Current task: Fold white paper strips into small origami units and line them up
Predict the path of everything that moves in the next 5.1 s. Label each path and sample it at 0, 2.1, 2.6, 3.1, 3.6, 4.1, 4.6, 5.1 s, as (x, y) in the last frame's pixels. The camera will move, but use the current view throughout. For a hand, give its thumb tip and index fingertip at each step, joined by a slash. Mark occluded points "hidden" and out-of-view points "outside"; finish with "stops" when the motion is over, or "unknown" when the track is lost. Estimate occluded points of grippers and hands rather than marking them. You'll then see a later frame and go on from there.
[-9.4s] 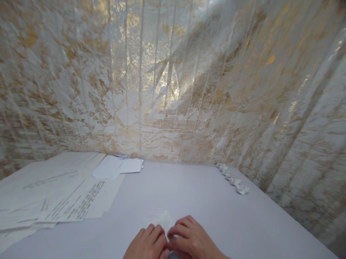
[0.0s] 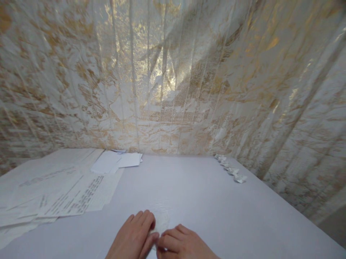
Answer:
folded white printed paper: (159, 231) (159, 233) (159, 233) (155, 232) (156, 231) (161, 232) (156, 222) (159, 225)
right hand: (156, 252)/(161, 254) (158, 255)/(162, 236) (156, 247)/(160, 238) (158, 241)/(158, 237) (161, 239)/(155, 226) (182, 233)/(167, 219) (153, 241)/(157, 230) (169, 228)/(165, 225)

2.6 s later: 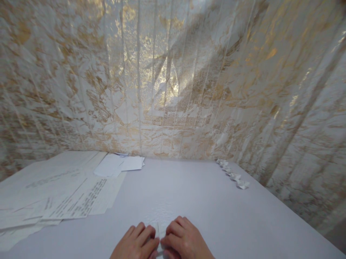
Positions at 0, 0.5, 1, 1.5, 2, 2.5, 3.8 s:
folded white printed paper: (161, 240) (157, 238) (157, 238) (163, 239) (158, 227) (160, 232) (162, 230)
right hand: (158, 254)/(162, 245) (160, 248)/(160, 244) (162, 246)/(157, 232) (184, 240)/(169, 225) (155, 248)/(159, 237) (171, 234)/(167, 231) (172, 238)/(171, 236)

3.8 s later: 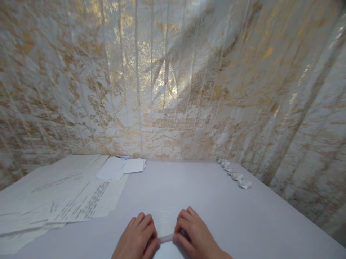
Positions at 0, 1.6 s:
right hand: (175, 240)/(174, 238) (187, 229)/(180, 224)

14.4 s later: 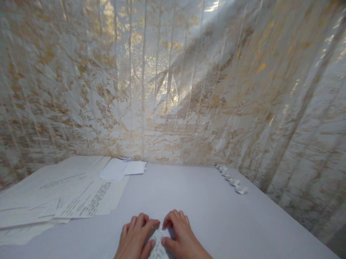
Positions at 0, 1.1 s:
left hand: (150, 241)/(160, 227) (151, 253)/(153, 253)
right hand: (168, 244)/(162, 230) (168, 250)/(161, 242)

